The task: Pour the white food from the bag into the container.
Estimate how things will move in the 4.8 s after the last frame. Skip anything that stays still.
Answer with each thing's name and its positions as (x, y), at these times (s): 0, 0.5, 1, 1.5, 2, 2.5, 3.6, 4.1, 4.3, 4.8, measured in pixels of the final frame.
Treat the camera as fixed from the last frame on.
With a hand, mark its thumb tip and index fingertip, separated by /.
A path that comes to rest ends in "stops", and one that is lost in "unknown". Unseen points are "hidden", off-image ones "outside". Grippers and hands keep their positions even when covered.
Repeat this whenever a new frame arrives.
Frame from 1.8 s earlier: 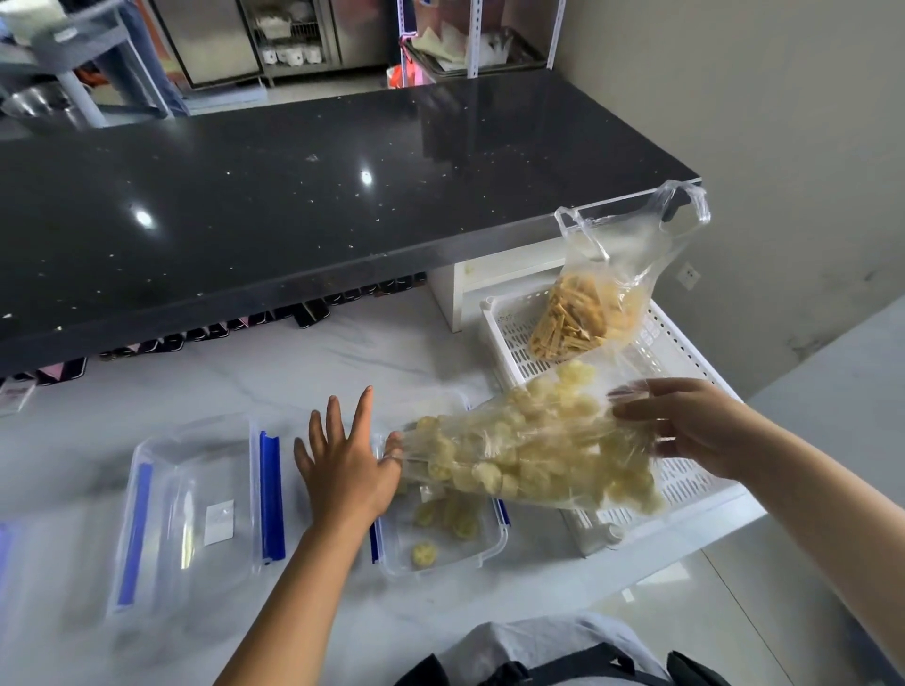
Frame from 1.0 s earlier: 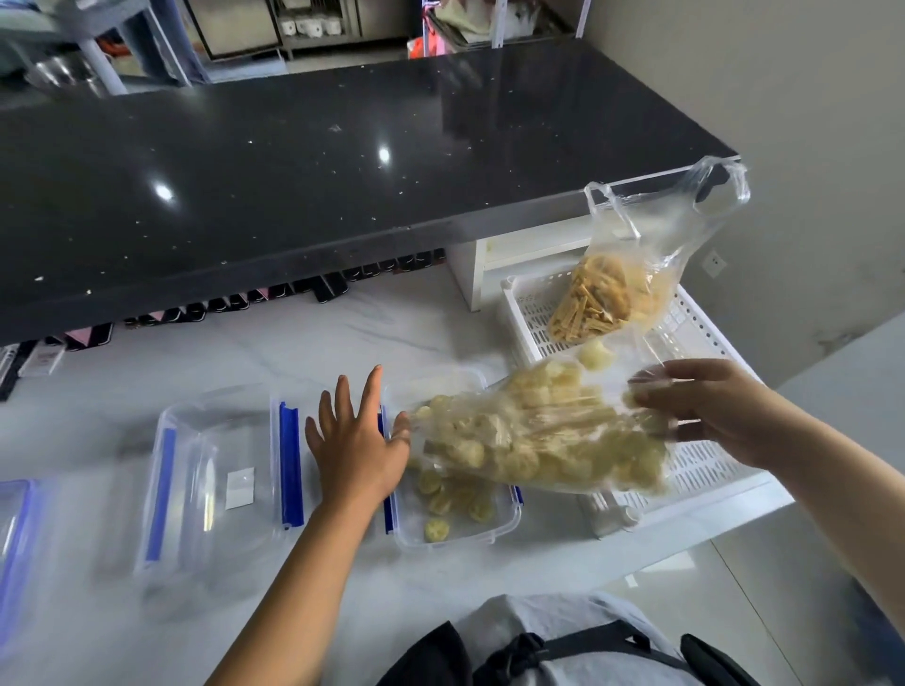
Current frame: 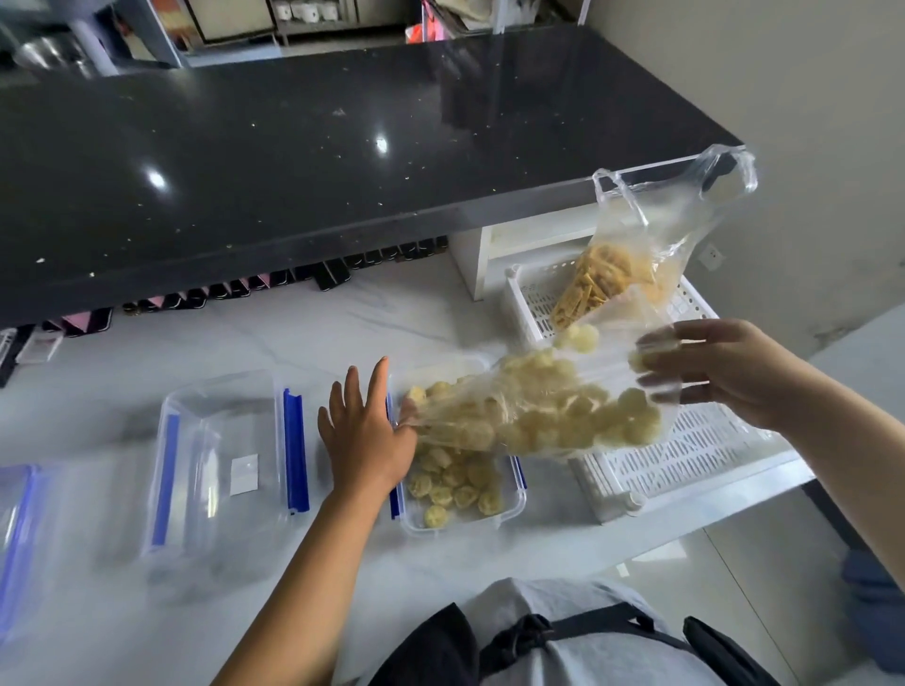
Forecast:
clear plastic bag for white food: (552, 389) (545, 388) (551, 385) (554, 377) (554, 373) (553, 392) (546, 378) (518, 379) (512, 385) (484, 389)
white round food pieces: (537, 413) (518, 416) (513, 422) (500, 422) (480, 427) (471, 442) (460, 450) (454, 451) stops
left hand: (403, 401)/(379, 357) (402, 417)/(384, 360) (405, 408)/(387, 354) (405, 410)/(389, 360) (401, 426)/(393, 363) (404, 430)/(400, 375) (439, 464)/(430, 379) (436, 412)/(438, 361) (455, 378)/(459, 331) (485, 315)/(499, 294)
right hand: (649, 365)/(638, 350) (653, 364)/(641, 350) (656, 360)/(649, 349) (652, 350)/(645, 337) (649, 345)/(647, 329) (656, 372)/(647, 352) (620, 353)/(601, 324) (569, 365)/(560, 334) (546, 370)/(543, 345) (512, 377)/(505, 348)

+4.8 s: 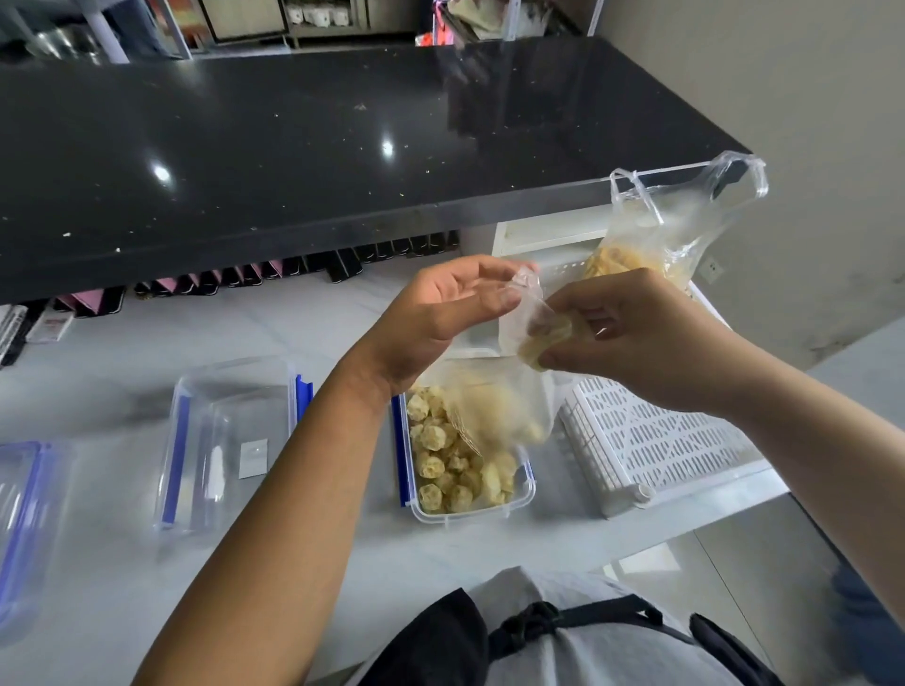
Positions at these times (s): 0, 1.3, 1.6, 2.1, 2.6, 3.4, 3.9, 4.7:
clear plastic bag for white food: (506, 371) (499, 351) (508, 352) (496, 354) (529, 340) (598, 331) (732, 341) (792, 392)
white round food pieces: (464, 446) (460, 442) (459, 443) (460, 445) (470, 426) stops
left hand: (510, 299)/(522, 280) (433, 270)/(444, 270) (423, 253)/(434, 250) (406, 230)/(417, 229) (442, 217)/(452, 219) (458, 190)/(468, 176) (574, 339)/(567, 285) (699, 444)/(673, 391)
right hand: (536, 358)/(530, 330) (590, 368)/(614, 303) (560, 404)/(553, 393) (545, 372)/(537, 368) (589, 359)/(582, 356) (614, 346)/(603, 344) (734, 311)/(725, 308) (707, 415)/(681, 374)

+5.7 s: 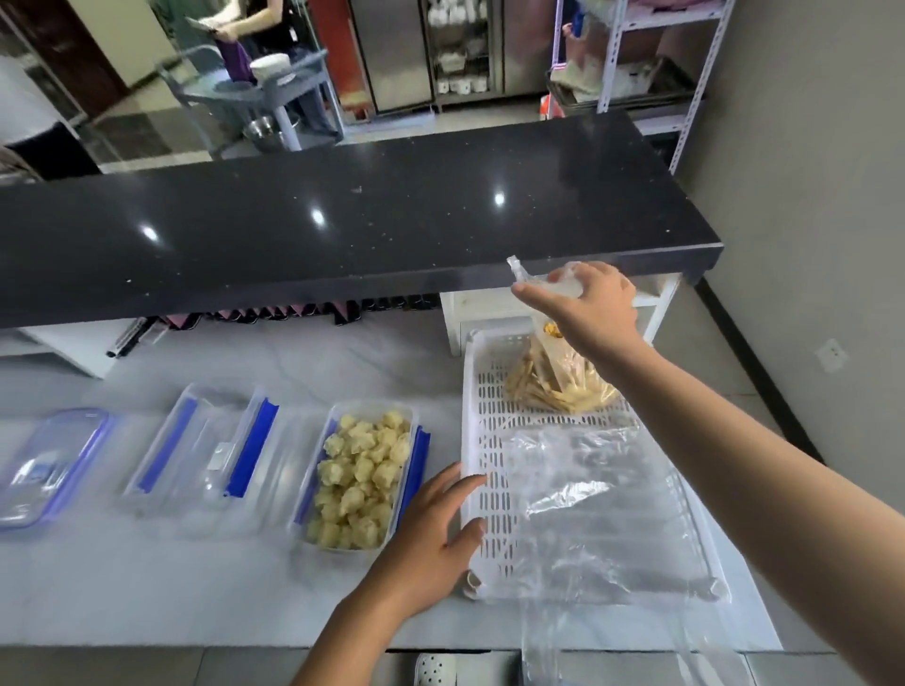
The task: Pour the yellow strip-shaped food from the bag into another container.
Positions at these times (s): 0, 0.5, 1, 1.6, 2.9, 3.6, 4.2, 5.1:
clear plastic bag for yellow strips: (561, 356) (527, 336) (501, 396) (603, 440) outside (125, 437) (122, 422) (126, 424)
yellow food strips: (560, 378) (562, 364) (559, 430) (566, 479) (192, 681) (302, 448) (286, 444) (288, 448)
left hand: (483, 516)/(489, 470) (437, 418)/(441, 374) (591, 305)/(566, 246) (640, 314)/(629, 290) outside (121, 396)/(129, 383) (146, 392)/(155, 378) (160, 390)/(172, 381)
right hand: (515, 283)/(542, 285) (552, 234)/(565, 261) (575, 277)/(577, 313) (665, 468)/(662, 449) outside/(140, 664) (233, 438)/(255, 421) (199, 433)/(265, 430) (234, 437)/(284, 431)

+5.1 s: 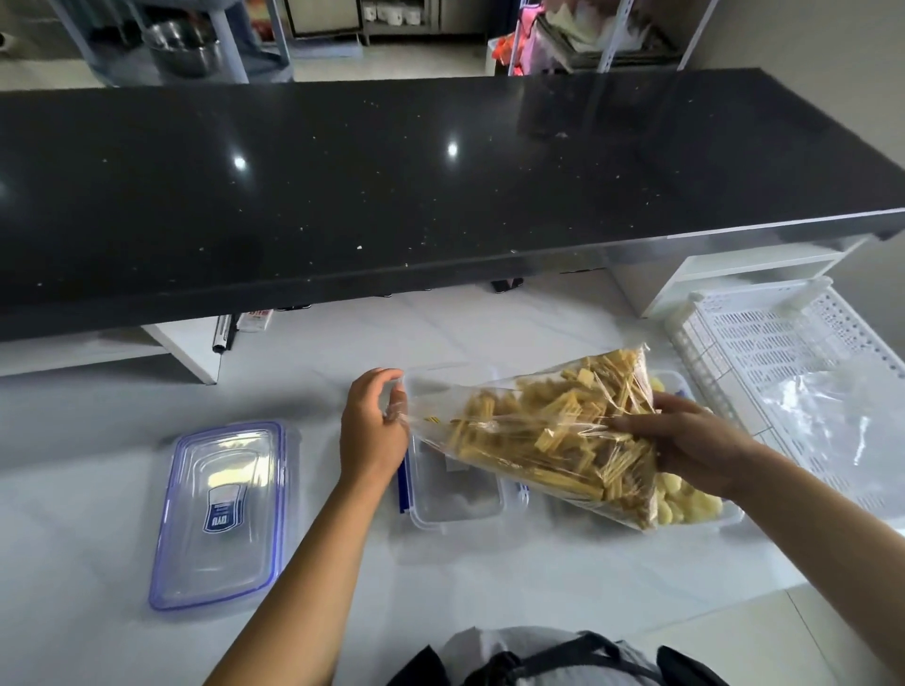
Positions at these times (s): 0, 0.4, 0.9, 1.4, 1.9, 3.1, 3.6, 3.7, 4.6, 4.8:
clear plastic bag for yellow strips: (559, 431) (553, 418) (556, 427) (569, 421) (563, 414) (559, 405) (558, 393) (557, 390) stops
yellow food strips: (580, 431) (567, 418) (565, 430) (577, 428) (565, 424) (543, 427) (525, 420) (524, 420) (498, 432) (496, 433)
left hand: (397, 386)/(400, 374) (388, 413)/(398, 376) (404, 406)/(379, 371) (413, 415)/(393, 375) (413, 411)/(399, 371) (429, 425)/(428, 416) (433, 431)/(432, 429) (429, 429)/(428, 425) (423, 413)/(422, 403) (425, 416)/(426, 408)
right hand: (612, 428)/(603, 414) (615, 408)/(600, 396) (615, 426)/(609, 407) (637, 421)/(625, 404) (638, 411)/(629, 389) (628, 394)/(628, 379) (621, 372)/(618, 356) (619, 372)/(617, 356) (624, 364)/(624, 350) (620, 363)/(622, 349)

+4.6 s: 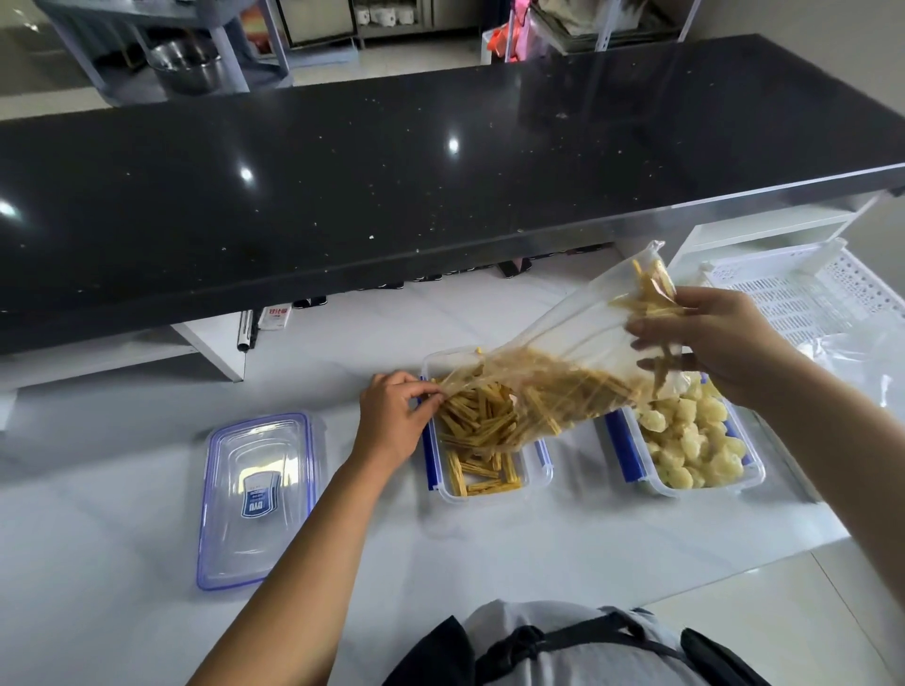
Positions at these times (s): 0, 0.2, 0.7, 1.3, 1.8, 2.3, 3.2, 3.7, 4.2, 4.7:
clear plastic bag for yellow strips: (568, 359) (569, 358) (567, 348) (548, 353) (529, 376) (519, 367) (481, 366) (466, 442) (498, 360) (520, 325)
yellow food strips: (516, 407) (514, 408) (504, 416) (493, 424) (491, 437) (503, 424) (491, 437) (486, 399) (492, 435) (492, 436)
left hand: (442, 395)/(441, 386) (444, 398)/(444, 391) (442, 401)/(443, 394) (465, 421)/(426, 362) (528, 375)/(525, 315) (480, 284)/(493, 276) (378, 295)/(397, 287) (423, 480)/(441, 446) (447, 406)/(450, 390) (438, 354)/(447, 345)
right hand: (635, 331)/(635, 319) (631, 330)/(632, 317) (612, 327)/(609, 307) (575, 325)/(563, 298) (538, 353)/(529, 331) (547, 366)/(539, 323) (518, 440)/(512, 404) (522, 477)/(508, 481) (560, 401)/(538, 401) (547, 398)/(539, 400)

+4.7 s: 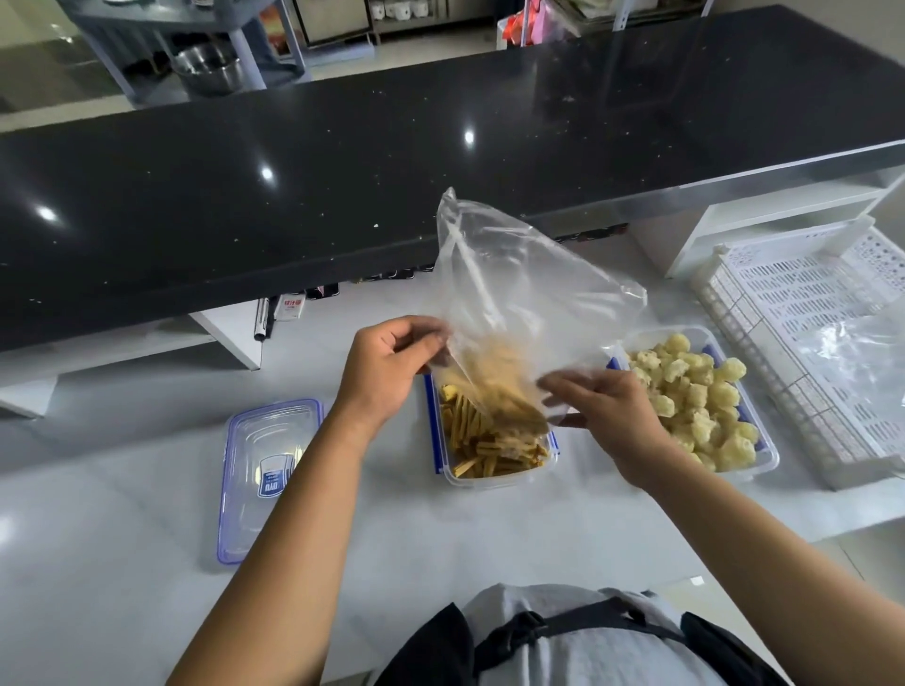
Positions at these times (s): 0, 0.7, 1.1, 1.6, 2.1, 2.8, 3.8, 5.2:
clear plastic bag for yellow strips: (520, 308) (568, 325) (552, 308) (555, 308) (512, 298) (495, 265) (646, 390) outside
single yellow food strip: hidden hidden (399, 480) (399, 480) (399, 480) (399, 480) (395, 451) hidden
left hand: (440, 339)/(449, 329) (457, 370)/(465, 361) (446, 344)/(450, 335) (444, 347)/(449, 339) (418, 331)/(425, 322) (386, 336)/(391, 326) (407, 442)/(404, 434) outside
right hand: (549, 381)/(541, 383) (581, 416)/(574, 417) (574, 395)/(571, 394) (565, 408)/(553, 405) (528, 370)/(520, 375) (542, 349)/(543, 350) (699, 442)/(704, 443) outside

